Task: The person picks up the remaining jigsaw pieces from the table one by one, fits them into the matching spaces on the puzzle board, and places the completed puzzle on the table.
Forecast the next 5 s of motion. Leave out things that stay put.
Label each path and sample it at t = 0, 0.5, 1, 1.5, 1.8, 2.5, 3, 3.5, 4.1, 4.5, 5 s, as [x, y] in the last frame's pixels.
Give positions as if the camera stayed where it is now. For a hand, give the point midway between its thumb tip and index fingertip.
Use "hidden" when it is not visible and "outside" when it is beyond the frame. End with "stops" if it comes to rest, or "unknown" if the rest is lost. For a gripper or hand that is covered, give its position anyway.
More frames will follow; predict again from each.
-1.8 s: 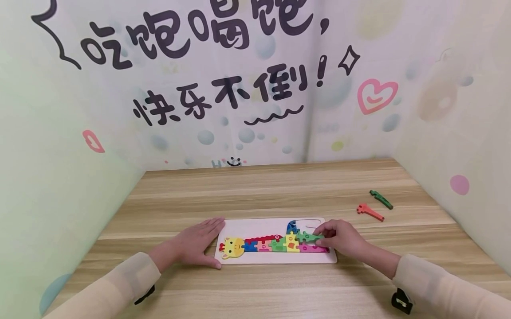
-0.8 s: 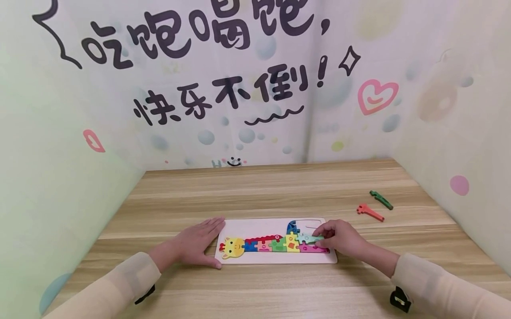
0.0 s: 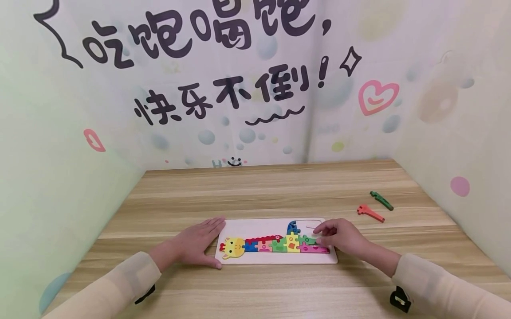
right hand: [314, 237] [319, 223] [337, 213] [363, 207] [373, 208] [375, 215] [374, 217] [376, 217] [376, 218] [377, 217] [372, 213]

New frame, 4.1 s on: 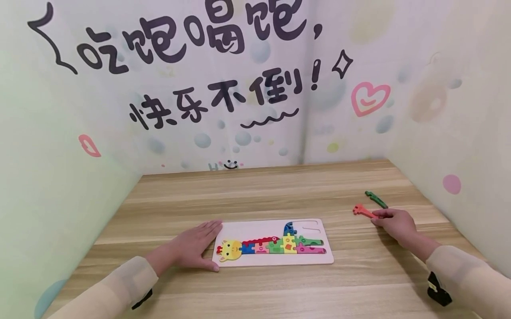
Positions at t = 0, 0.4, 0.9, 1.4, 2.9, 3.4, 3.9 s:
orange leg puzzle piece: [366, 212] [366, 211] [360, 208] [346, 210] [309, 223] [306, 226] [305, 228]
right hand: [371, 217] [372, 216] [367, 212] [351, 213] [316, 224] [311, 227] [311, 229]

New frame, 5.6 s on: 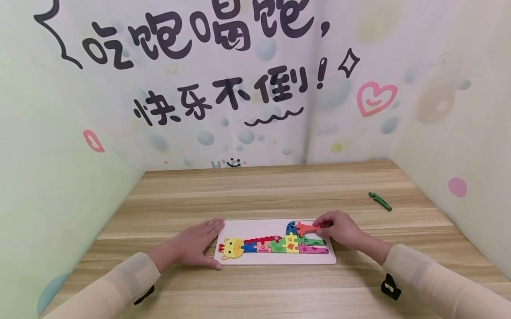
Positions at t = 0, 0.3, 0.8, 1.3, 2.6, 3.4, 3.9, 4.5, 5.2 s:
right hand: [314, 229] [314, 231] [314, 230] [316, 226] [354, 204] [377, 199] [385, 201] [385, 204] [383, 205]

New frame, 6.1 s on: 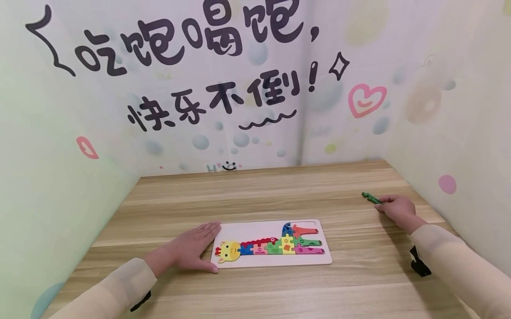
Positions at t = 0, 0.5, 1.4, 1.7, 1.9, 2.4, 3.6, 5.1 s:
dark green puzzle piece: [374, 199] [371, 197] [345, 196] [333, 200] [327, 202] [313, 208] [302, 218] hidden
right hand: [376, 204] [374, 201] [350, 200] [339, 202] [333, 204] [319, 210] [305, 219] unknown

